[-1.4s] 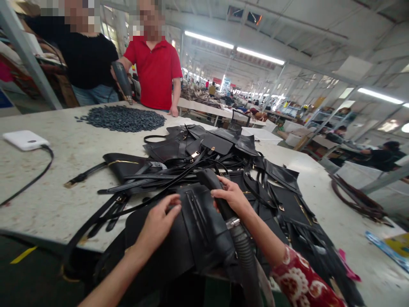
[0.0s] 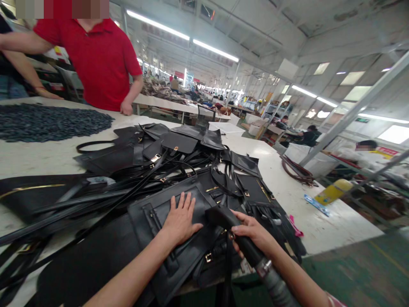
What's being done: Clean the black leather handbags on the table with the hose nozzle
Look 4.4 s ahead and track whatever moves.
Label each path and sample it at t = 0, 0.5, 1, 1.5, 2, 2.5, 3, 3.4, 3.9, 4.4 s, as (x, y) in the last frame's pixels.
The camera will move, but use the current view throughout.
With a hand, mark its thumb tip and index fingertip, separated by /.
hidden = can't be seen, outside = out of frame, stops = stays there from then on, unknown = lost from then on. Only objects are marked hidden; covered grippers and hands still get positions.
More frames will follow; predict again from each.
black hose nozzle: (233, 229) (219, 206) (237, 231) (213, 198) (235, 220) (214, 200) (210, 194) (210, 193) (237, 214) (222, 221)
black leather handbag with gold clasp: (147, 243) (148, 243) (149, 243) (148, 239) (166, 243) (166, 243) (165, 245) (165, 246) (169, 242) (170, 244)
right hand: (233, 228)/(226, 210) (217, 206)/(213, 193) (237, 236)/(228, 211) (210, 197)/(205, 187) (235, 226)/(230, 205) (212, 201)/(209, 188) (209, 191)/(205, 181) (206, 192)/(203, 182) (235, 216)/(230, 198) (220, 228)/(218, 204)

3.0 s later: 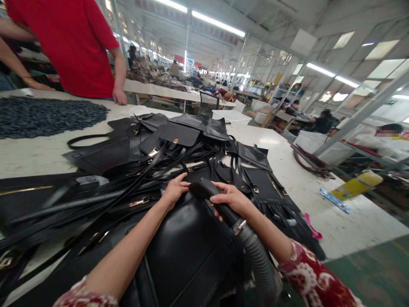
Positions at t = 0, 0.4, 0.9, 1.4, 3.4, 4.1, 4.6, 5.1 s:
black hose nozzle: (214, 198) (214, 197) (247, 225) (229, 232) (299, 301) (272, 272) outside (249, 266)
black leather handbag with gold clasp: (163, 256) (162, 257) (165, 251) (166, 254) (176, 224) (177, 221) (174, 228) (172, 222)
left hand: (191, 190)/(187, 174) (191, 190)/(185, 171) (196, 186)/(195, 184) (193, 185)/(195, 185) (184, 283)/(200, 267) (161, 294)/(180, 270) (135, 304)/(146, 279) (145, 289)/(173, 258)
right hand: (212, 196)/(207, 181) (209, 197)/(205, 182) (246, 230)/(238, 202) (227, 243)/(223, 209) outside/(302, 285) (273, 279)/(259, 237) outside (248, 287)/(240, 229)

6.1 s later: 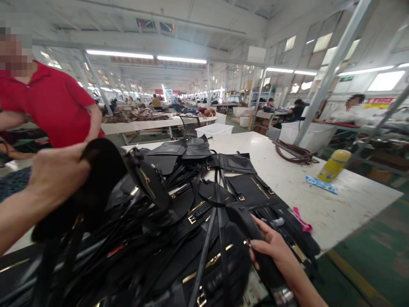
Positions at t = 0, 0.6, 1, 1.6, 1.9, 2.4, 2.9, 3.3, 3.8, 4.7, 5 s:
black hose nozzle: (254, 239) (269, 251) (270, 270) (294, 289) (287, 303) (257, 290) (256, 285) (233, 250) outside (241, 266) (243, 254)
black leather handbag with gold clasp: (189, 203) (191, 201) (185, 214) (181, 242) (177, 247) (177, 246) (165, 256) (162, 267) (160, 271) (167, 255) (169, 275)
right hand: (253, 242)/(250, 216) (269, 268)/(270, 239) (275, 299)/(273, 254) outside/(297, 272) outside/(285, 275) (255, 302)/(238, 256) (257, 297)/(242, 252) (229, 259)/(226, 228) outside (243, 290)/(239, 243) (244, 273)/(238, 234)

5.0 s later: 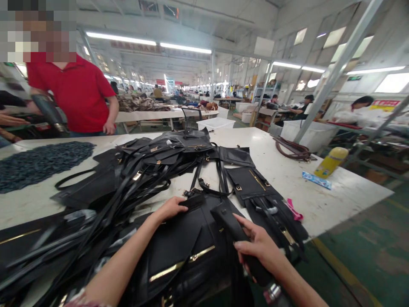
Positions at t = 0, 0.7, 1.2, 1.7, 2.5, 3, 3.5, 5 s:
black hose nozzle: (236, 232) (220, 204) (212, 214) (206, 209) (149, 232) (186, 209) (215, 218) (212, 213)
black leather handbag with gold clasp: (167, 252) (171, 253) (162, 264) (163, 269) (153, 280) (152, 274) (157, 267) (136, 285)
left hand: (188, 209)/(190, 209) (191, 217)/(193, 213) (189, 224)/(191, 215) (194, 238)/(194, 215) (127, 243)/(134, 234) (129, 238)/(132, 234) (138, 240)/(135, 235) (107, 272)/(113, 253)
right hand: (236, 246)/(232, 216) (215, 206)/(210, 192) (215, 217)/(205, 206) (206, 217)/(200, 198) (148, 246)/(134, 225) (182, 221)/(176, 197) (216, 228)/(208, 211) (208, 224)/(207, 197)

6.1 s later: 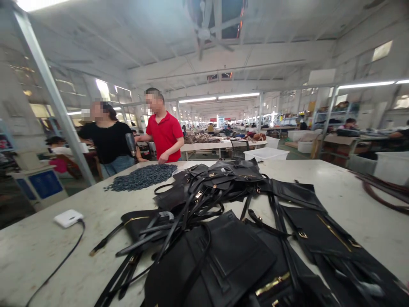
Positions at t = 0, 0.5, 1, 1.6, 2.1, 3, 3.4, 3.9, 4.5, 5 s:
black hose nozzle: hidden outside outside (271, 236) (285, 262) (253, 228) (275, 236) (258, 272) (227, 286) (199, 269)
black leather handbag with gold clasp: (208, 260) (208, 260) (208, 260) (208, 252) (208, 256) (207, 267) (206, 269) (204, 289) (201, 289) (194, 288)

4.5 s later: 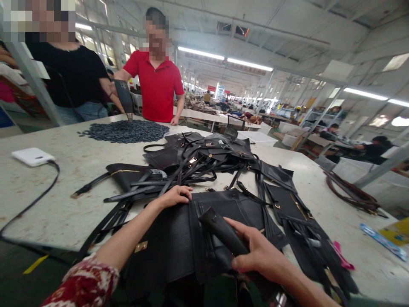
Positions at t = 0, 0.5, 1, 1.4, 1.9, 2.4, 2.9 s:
black hose nozzle: (229, 237) (200, 223) (208, 202) (214, 205) (240, 220) (225, 256) (234, 273)
left hand: (188, 203)/(192, 201) (198, 201)/(195, 199) (195, 186)/(200, 189) (190, 201)/(198, 191) (189, 229)/(206, 209) (190, 237)/(203, 215) (192, 252)/(206, 235)
right hand: (236, 268)/(222, 219) (205, 245)/(195, 219) (207, 208)/(200, 198) (214, 215)/(204, 199) (241, 234)/(232, 206) (236, 284)/(221, 236) outside/(228, 255)

